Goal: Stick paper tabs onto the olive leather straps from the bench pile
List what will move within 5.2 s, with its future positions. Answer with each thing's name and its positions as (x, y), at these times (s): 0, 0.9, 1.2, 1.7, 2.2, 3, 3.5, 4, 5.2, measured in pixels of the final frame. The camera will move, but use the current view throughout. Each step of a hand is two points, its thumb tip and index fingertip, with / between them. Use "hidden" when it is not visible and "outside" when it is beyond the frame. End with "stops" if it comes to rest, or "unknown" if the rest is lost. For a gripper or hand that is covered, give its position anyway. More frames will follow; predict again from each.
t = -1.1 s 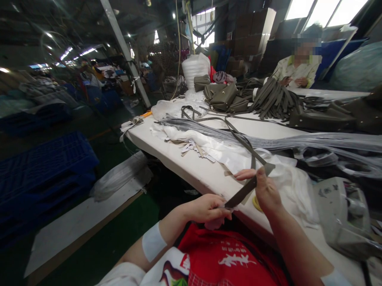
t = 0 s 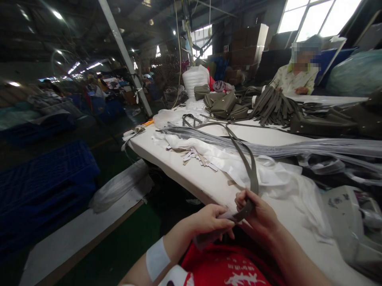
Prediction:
olive leather strap pair: (249, 163) (274, 155) (244, 169) (254, 173) (244, 191) (217, 165) hidden hidden (234, 208)
translucent white strap sleeve: (210, 234) hidden hidden hidden hidden hidden hidden hidden (220, 240)
left hand: (235, 225)/(236, 223) (225, 200)/(223, 215) (228, 187)/(230, 201) (231, 192)/(232, 205) (227, 197)/(230, 211) (206, 173)/(209, 178) unknown
right hand: (244, 190)/(243, 197) (262, 158)/(254, 157) (231, 174)/(222, 178) (245, 166)/(233, 168) (267, 156)/(254, 159) (230, 138)/(230, 140) (219, 127)/(221, 126) (207, 132)/(208, 135) (247, 172)/(241, 172)

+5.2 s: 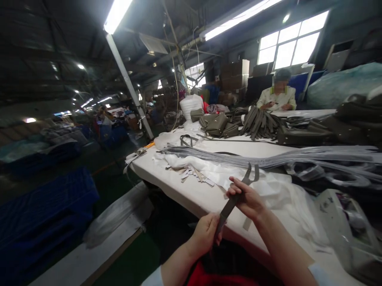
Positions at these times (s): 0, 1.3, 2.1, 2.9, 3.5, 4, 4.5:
olive leather strap pair: (224, 216) (222, 170) (215, 175) (218, 178) (218, 181) (217, 182) (215, 192)
translucent white strap sleeve: (214, 250) (216, 205) (215, 195) (216, 192) (216, 191) (216, 189) (215, 196)
left hand: (220, 213)/(226, 225) (216, 167)/(228, 175) (216, 111)/(232, 129) (225, 113)/(241, 130) (228, 100)/(244, 119) (230, 82)/(246, 105) (203, 79)/(221, 98)
right hand: (231, 181)/(228, 181) (214, 117)/(209, 140) (202, 95)/(204, 126) (218, 71)/(216, 80) (220, 68)/(223, 81) (220, 44)/(215, 80) (214, 113)/(212, 101)

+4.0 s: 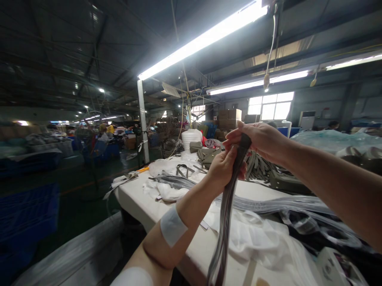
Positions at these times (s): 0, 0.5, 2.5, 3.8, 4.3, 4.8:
olive leather strap pair: (224, 222) (222, 233) (226, 192) hidden hidden hidden
translucent white strap sleeve: (224, 230) (222, 238) (226, 192) hidden hidden hidden
olive leather strap pair: (183, 169) (183, 169) (183, 169) (206, 188) (208, 186) (209, 183)
left hand: (238, 143)/(247, 157) (219, 136)/(229, 149) (180, 173)/(171, 170) (192, 214)/(190, 207) stops
right hand: (232, 120)/(227, 138) (225, 161)/(221, 148) (284, 205)/(280, 204) (230, 199)/(229, 199) unknown

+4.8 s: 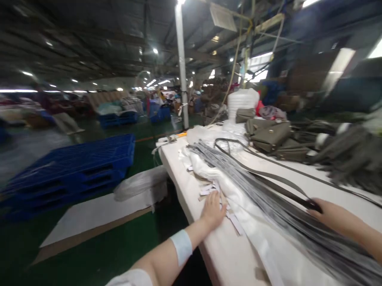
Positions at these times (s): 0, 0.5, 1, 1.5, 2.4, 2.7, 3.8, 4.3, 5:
translucent white strap sleeve: hidden hidden hidden hidden outside outside outside (152, 248) outside
left hand: (225, 205)/(222, 196) (235, 240)/(233, 223) outside/(248, 265) outside/(246, 271) outside/(253, 282) outside/(254, 284) (214, 214)/(220, 208) (99, 177)/(114, 174) outside

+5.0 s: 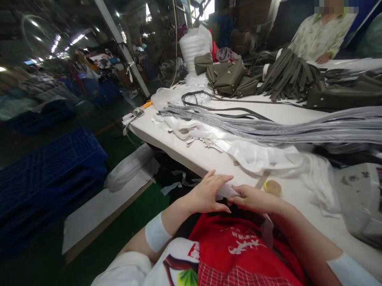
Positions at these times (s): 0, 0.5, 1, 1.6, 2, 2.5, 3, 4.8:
translucent white strap sleeve: (227, 191) (241, 198) (244, 204) (236, 196) (238, 194) (230, 201) (243, 191) hidden
left hand: (228, 210)/(231, 179) (213, 198)/(210, 199) (253, 218)/(243, 216) (250, 200)/(245, 203) (240, 186)/(244, 196) (237, 185)/(240, 188) (242, 204)/(250, 209) unknown
right hand: (231, 202)/(231, 206) (268, 209)/(266, 207) (253, 209)/(251, 207) (247, 191)/(244, 187) (249, 180)/(248, 186) (241, 187)/(239, 191) (245, 185)/(251, 192) (254, 116)/(255, 114)

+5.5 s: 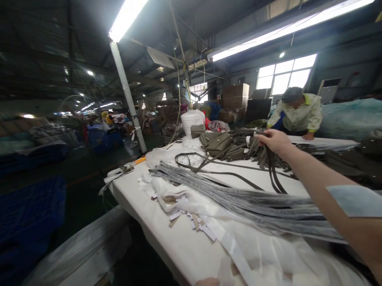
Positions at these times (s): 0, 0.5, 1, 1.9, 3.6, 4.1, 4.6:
olive leather strap pair: (245, 179) (226, 200) (256, 252) (293, 283) outside outside outside
right hand: (254, 136)/(258, 141) (216, 170)/(211, 167) (247, 261)/(247, 263) outside outside outside outside

